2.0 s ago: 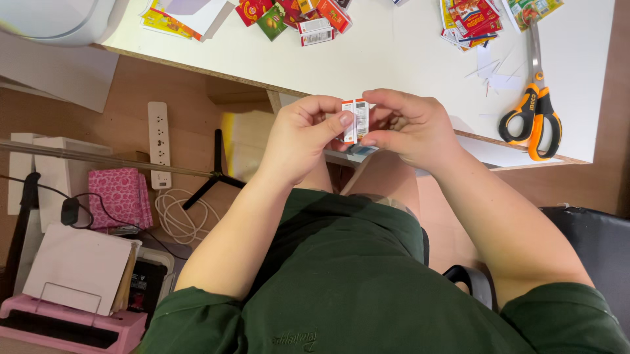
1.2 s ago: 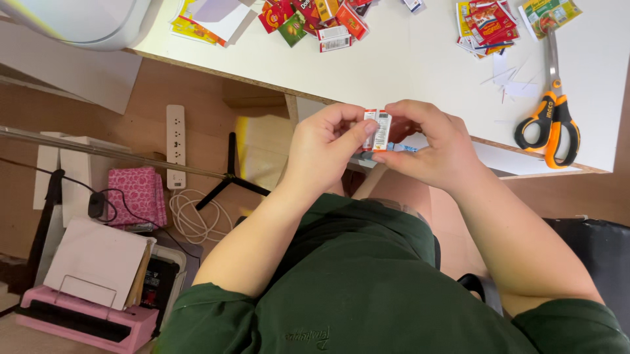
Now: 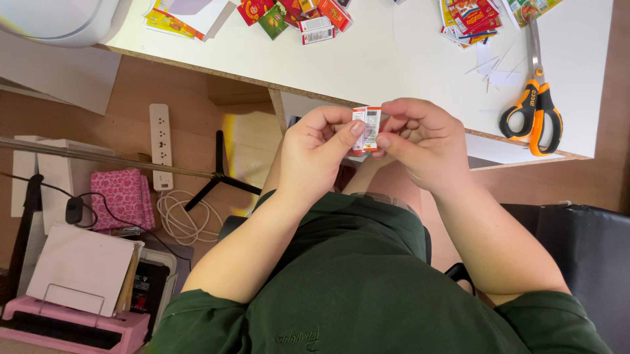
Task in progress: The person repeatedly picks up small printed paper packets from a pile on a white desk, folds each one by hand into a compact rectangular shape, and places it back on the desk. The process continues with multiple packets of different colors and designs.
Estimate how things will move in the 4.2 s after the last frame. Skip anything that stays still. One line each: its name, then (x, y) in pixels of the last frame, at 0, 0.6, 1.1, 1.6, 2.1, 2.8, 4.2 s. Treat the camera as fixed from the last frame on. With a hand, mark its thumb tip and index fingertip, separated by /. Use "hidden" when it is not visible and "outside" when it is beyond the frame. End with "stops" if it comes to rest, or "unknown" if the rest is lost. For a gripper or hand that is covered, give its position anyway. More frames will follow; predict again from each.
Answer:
orange-red paper packet with white barcode back: (366, 129) (370, 135) (375, 135) (373, 136) (374, 137) (381, 134) (377, 139)
left hand: (359, 121)/(359, 117) (361, 125)/(362, 116) (365, 137)/(366, 120) (366, 137)/(365, 125) (371, 139)/(369, 128) (371, 143)/(372, 123) (377, 145)/(374, 133)

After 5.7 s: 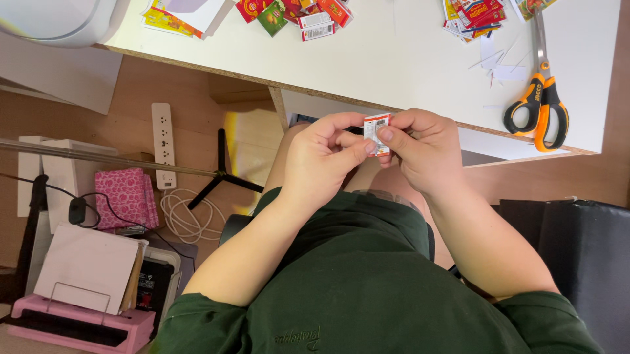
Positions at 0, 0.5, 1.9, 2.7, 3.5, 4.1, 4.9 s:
orange-red paper packet with white barcode back: (377, 135) (372, 130) (369, 138) (365, 136) (376, 144) (376, 163) (368, 162)
left hand: (372, 145)/(365, 120) (371, 141)/(363, 123) (372, 139)/(372, 144) (368, 136)/(368, 136) (364, 138)/(367, 143) (369, 141)/(369, 156) (360, 137)/(361, 151)
right hand: (382, 127)/(385, 134) (386, 131)/(387, 116) (384, 139)/(381, 132) (379, 141)/(385, 160) (376, 151)/(381, 168) (371, 164)/(380, 182) (371, 163)/(374, 176)

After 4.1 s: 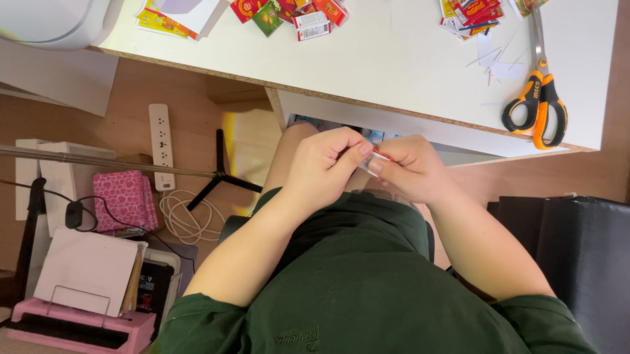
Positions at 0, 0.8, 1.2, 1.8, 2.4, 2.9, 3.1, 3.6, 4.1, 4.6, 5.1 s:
orange-red paper packet with white barcode back: (374, 161) (366, 161) (360, 155) (367, 149) (363, 150) (362, 147) (359, 146) (353, 148) (357, 150) (354, 148) (363, 154)
left hand: (367, 139)/(367, 155) (358, 136)/(359, 149) (349, 135)/(359, 127) (357, 152)/(354, 142) (348, 145)/(348, 140) (353, 151)/(357, 139) (356, 158)/(356, 132) (341, 139)/(349, 136) (363, 159)/(360, 142) (350, 151)/(349, 146) (360, 159)/(362, 144)
right hand: (369, 163)/(379, 180) (369, 162)/(372, 175) (370, 161)/(380, 179) (380, 145)/(377, 123) (373, 149)/(377, 134) (374, 152)/(374, 151) (370, 157)/(370, 148) (364, 159)/(366, 149) (373, 152)/(373, 153) (361, 157)/(361, 150) (371, 156)/(374, 143)

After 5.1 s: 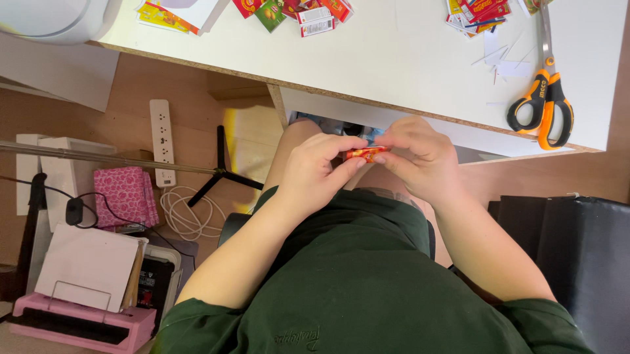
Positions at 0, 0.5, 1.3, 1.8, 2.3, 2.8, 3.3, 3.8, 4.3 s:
orange-red paper packet with white barcode back: (365, 153) (360, 155) (354, 153) (352, 152) (357, 157) (357, 161) (358, 162) (360, 159) (360, 166)
left hand: (363, 158)/(365, 143) (362, 158)/(361, 147) (362, 155)/(360, 141) (363, 153)/(355, 141) (366, 158)/(361, 153) (364, 161)/(358, 153) (366, 162)/(360, 157) (352, 161)/(351, 155) (347, 151)/(354, 159)
right hand: (374, 155)/(377, 142) (368, 156)/(370, 146) (370, 161)/(376, 140) (363, 158)/(371, 153) (372, 162)/(377, 162) (366, 163)/(373, 157) (369, 161)/(369, 154) (367, 158)/(370, 147) (367, 157)/(368, 153)

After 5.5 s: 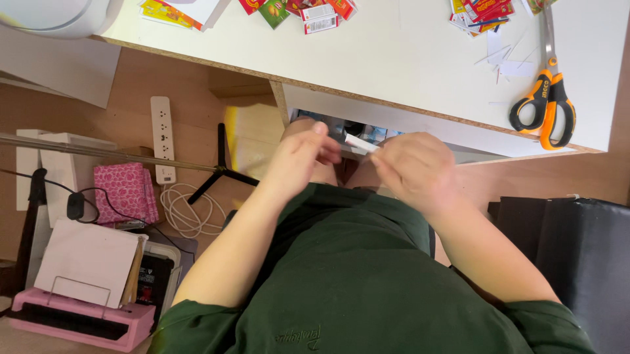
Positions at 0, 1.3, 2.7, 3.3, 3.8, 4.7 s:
orange-red paper packet with white barcode back: (361, 145) (362, 165) (364, 156) (370, 94) outside outside
red printed paper packet: (489, 7) (489, 7) (489, 7) (489, 7) (489, 7) (467, 3)
left hand: (320, 123)/(340, 148) (355, 162)/(359, 149) (354, 141)/(357, 150) (357, 88)/(359, 86) outside (339, 1)/outside
right hand: (374, 154)/(377, 156) (372, 159)/(369, 142) (369, 148)/(366, 158) (406, 84)/(405, 84) (462, 8)/outside (481, 10)/outside

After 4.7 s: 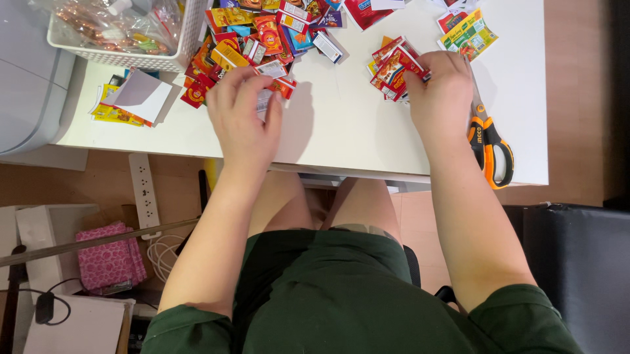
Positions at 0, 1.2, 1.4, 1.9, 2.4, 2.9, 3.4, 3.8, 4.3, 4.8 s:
orange-red paper packet with white barcode back: (277, 90) (265, 83) stops
red printed paper packet: (399, 69) (338, 193) (339, 198) (331, 195) (334, 201) (334, 203) stops
left hand: (275, 93)/(270, 80) (329, 214)/(317, 159) (332, 224)/(332, 181) (326, 205)/(323, 180) (328, 204)/(325, 190) (320, 197)/(323, 199) (320, 195)/(324, 203) (326, 201)/(327, 203) (322, 195)/(323, 202) (329, 198)/(328, 207)
right hand: (412, 74)/(422, 63) (336, 208)/(340, 185) (337, 209)/(340, 191) (336, 206)/(339, 185) (341, 197)/(343, 186) (340, 196)/(341, 183) (341, 192)/(338, 190) (339, 192)/(337, 192) (335, 201)/(336, 180) (337, 200)/(335, 188)

